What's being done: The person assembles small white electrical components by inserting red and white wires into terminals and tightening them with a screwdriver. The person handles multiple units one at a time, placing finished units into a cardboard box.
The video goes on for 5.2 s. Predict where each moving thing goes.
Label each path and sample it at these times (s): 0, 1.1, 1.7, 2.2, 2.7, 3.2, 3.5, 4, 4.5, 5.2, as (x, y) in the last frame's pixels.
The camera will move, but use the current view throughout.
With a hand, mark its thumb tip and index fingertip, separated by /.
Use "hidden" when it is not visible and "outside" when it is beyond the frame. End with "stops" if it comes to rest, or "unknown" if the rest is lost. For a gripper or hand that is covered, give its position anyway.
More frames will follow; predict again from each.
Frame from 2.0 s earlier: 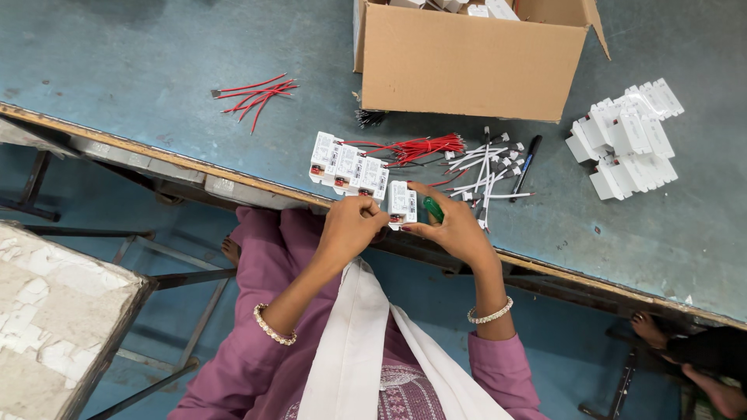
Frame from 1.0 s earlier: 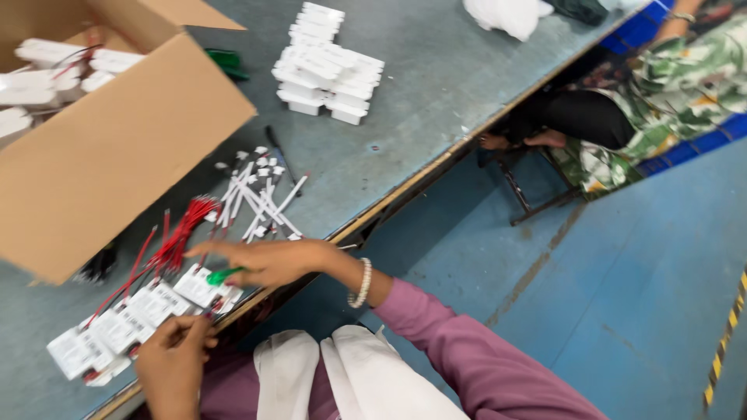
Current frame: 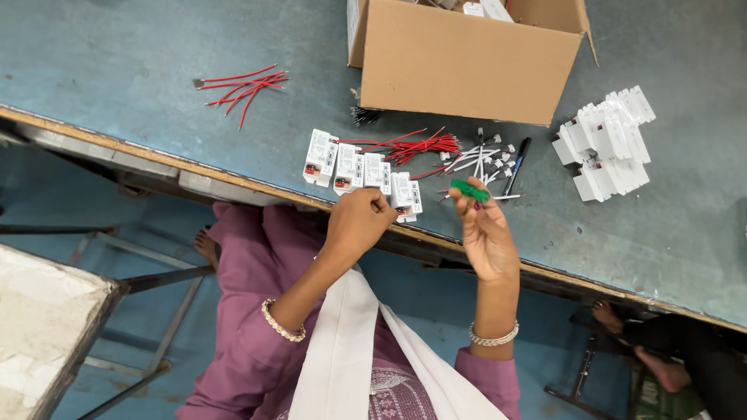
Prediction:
green-handled screwdriver: (472, 191) (506, 194) (493, 192) (493, 185) (489, 181) (496, 164) (450, 184) (467, 191) (490, 202) (458, 203)
white connector wire: hidden hidden (338, 242) (338, 237) (341, 239) (336, 236) (357, 228) (393, 215) (377, 225) (375, 224)
left hand: (393, 213)/(384, 216) (410, 204)/(399, 209) (410, 202)/(400, 205) (411, 200)/(402, 204) (412, 197)/(402, 204) (408, 200)/(402, 205) (412, 202)/(408, 205) (411, 206)/(409, 204) (414, 207)/(410, 202) (414, 210)/(415, 204)
right hand: (479, 206)/(471, 179) (485, 177)/(472, 210) (460, 175)/(455, 206) (461, 172)/(458, 203) (458, 169)/(454, 201) (474, 153)/(470, 187) (442, 186)/(442, 200) (437, 202)/(440, 196) (486, 225)/(497, 208) (430, 215)/(432, 207)

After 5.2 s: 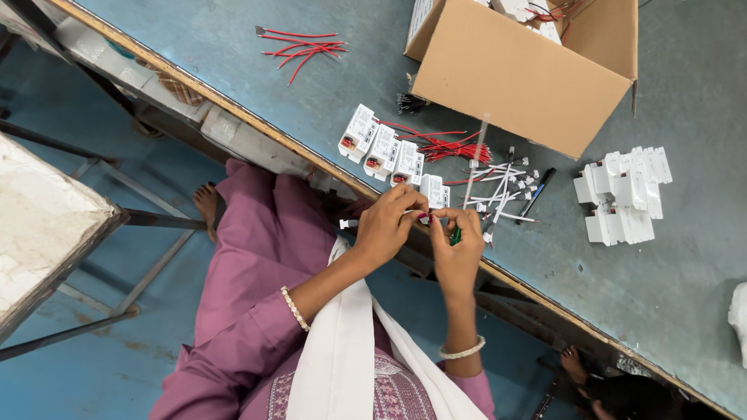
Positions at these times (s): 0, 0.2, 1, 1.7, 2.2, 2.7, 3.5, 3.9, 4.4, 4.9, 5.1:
green-handled screwdriver: (462, 213) (496, 236) (641, 246) (603, 247) (549, 224) (548, 220) (530, 206) (529, 209) (530, 205) stops
left hand: (419, 212)/(421, 206) (419, 212)/(420, 206) (418, 209)/(418, 203) (418, 207)/(417, 201) (417, 208)/(417, 202) (419, 208)/(418, 202) (420, 211)/(414, 208) (418, 211)/(411, 212) stops
right hand: (433, 220)/(436, 213) (481, 221)/(480, 216) (625, 245)/(605, 243) (720, 266)/(605, 258) (628, 210)/(556, 238) (626, 207)/(556, 235) (602, 192)/(537, 220) (598, 190)/(536, 220) (597, 186)/(540, 215) stops

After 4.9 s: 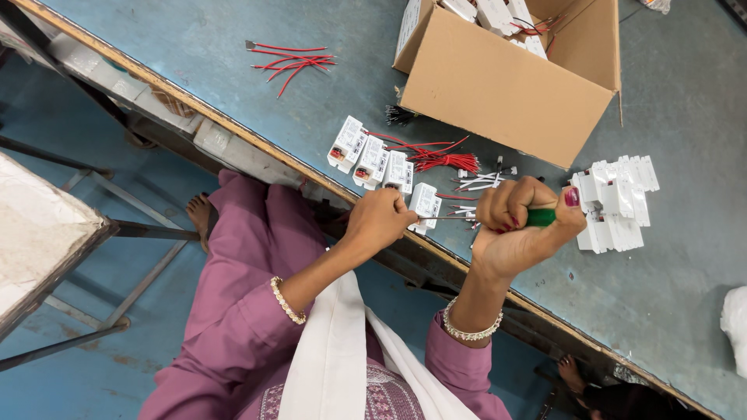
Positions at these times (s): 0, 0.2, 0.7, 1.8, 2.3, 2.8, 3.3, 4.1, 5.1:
green-handled screwdriver: (514, 217) (512, 216) (518, 212) (529, 248) (541, 261) (574, 292) (553, 247) (437, 269) (414, 262)
white LED driver unit: (424, 207) (424, 207) (424, 207) (542, 18) hidden hidden hidden hidden hidden
white connector wire: hidden hidden (355, 229) (451, 27) hidden hidden hidden hidden hidden
white connector wire: (506, 223) (506, 223) (506, 223) (506, 223) (506, 223) (527, 252) (517, 201) (407, 226) (426, 237)
left hand: (414, 216)/(398, 225) (416, 215)/(400, 221) (415, 216)/(401, 221) (535, 10)/outside (516, 105)/(539, 68) (403, 201)/(417, 179) (443, 225)/(454, 197) (374, 234)/(384, 236) (376, 229)/(384, 227)
right hand: (578, 198)/(525, 225) (577, 194)/(523, 224) (587, 193)/(531, 219) (517, 241)/(536, 227) (543, 242)/(553, 228) (578, 266)/(587, 260) (548, 226)/(558, 223) (417, 237)/(410, 228) (404, 233)/(397, 235)

